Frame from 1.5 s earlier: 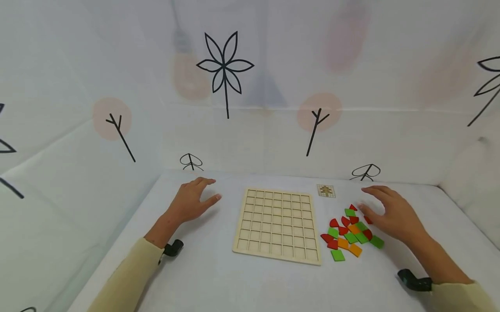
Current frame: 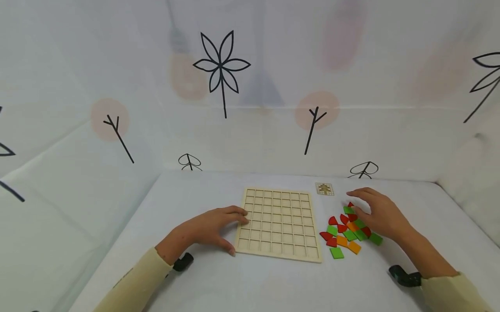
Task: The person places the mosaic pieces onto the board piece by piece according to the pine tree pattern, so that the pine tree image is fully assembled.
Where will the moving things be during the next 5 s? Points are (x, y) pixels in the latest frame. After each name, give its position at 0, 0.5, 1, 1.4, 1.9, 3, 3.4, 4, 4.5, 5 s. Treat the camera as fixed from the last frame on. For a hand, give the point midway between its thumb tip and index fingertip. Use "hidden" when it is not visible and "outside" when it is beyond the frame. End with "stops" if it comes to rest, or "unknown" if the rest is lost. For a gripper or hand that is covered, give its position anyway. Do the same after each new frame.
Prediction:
red triangle mosaic piece: (351, 205) (351, 205) (352, 204) (353, 204) (354, 205) (341, 199) (321, 196) (294, 192) (283, 192) (276, 193)
left hand: (249, 240) (258, 240) (256, 230) stops
right hand: (357, 203) (358, 207) (357, 209) (358, 211) (359, 211) (346, 205) (328, 200) (302, 194) (290, 192) (283, 195)

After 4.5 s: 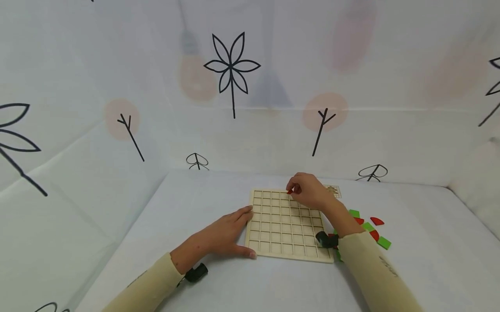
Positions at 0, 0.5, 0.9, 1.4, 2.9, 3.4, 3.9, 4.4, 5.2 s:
right hand: (297, 193) (290, 196) (290, 197) (290, 198) (309, 196) (330, 205) (345, 218) (345, 224) (345, 227)

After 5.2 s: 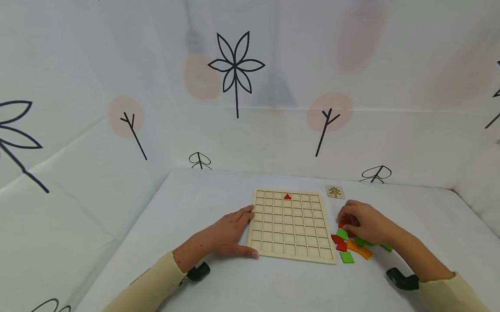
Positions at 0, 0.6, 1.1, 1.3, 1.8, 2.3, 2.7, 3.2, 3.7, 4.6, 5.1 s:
red quarter-circle mosaic piece: (341, 224) (342, 223) (338, 222) (333, 218) (321, 210) (306, 200) (298, 197) (297, 202) stops
right hand: (348, 228) (348, 228) (345, 225) (342, 220) (328, 211) (314, 201) (307, 196) (304, 201) (305, 202) (309, 202) (326, 202)

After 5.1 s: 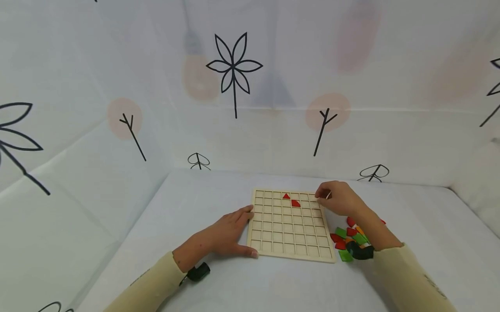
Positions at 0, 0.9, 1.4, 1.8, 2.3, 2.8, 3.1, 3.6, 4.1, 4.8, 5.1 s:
red quarter-circle mosaic piece: (350, 222) (350, 222) (347, 220) (341, 219) (331, 209) (311, 202) (301, 197) (288, 190) (282, 195) (278, 202) (277, 202)
right hand: (324, 201) (359, 221) (359, 220) (353, 220) (336, 209) (319, 201) (310, 196) (297, 189) (291, 194) (287, 199) (287, 200)

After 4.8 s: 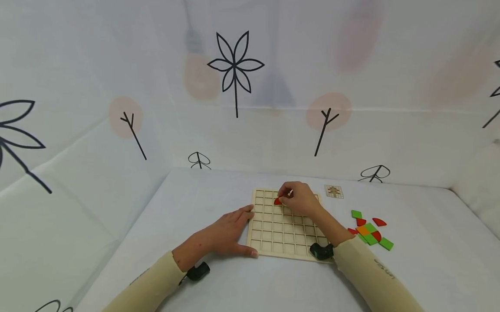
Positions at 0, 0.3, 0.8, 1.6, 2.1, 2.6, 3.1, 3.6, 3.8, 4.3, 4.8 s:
green square mosaic piece: hidden hidden hidden hidden hidden (356, 214) (356, 214) (354, 214) (354, 213) (352, 212) (336, 206)
right hand: (287, 199) (288, 200) (287, 200) (291, 199) (315, 198) (348, 202) (364, 215) (362, 215) (361, 215) (359, 214) (341, 206)

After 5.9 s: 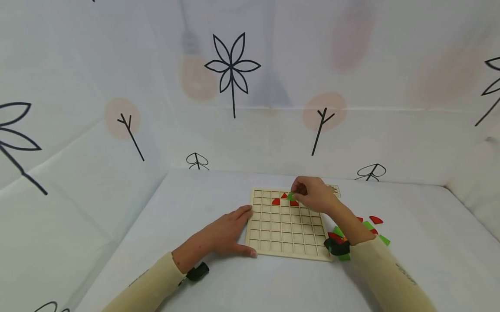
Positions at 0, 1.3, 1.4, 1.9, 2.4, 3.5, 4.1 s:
right hand: (301, 196) (292, 201) (293, 201) (292, 201) (295, 201) (338, 208) (364, 218)

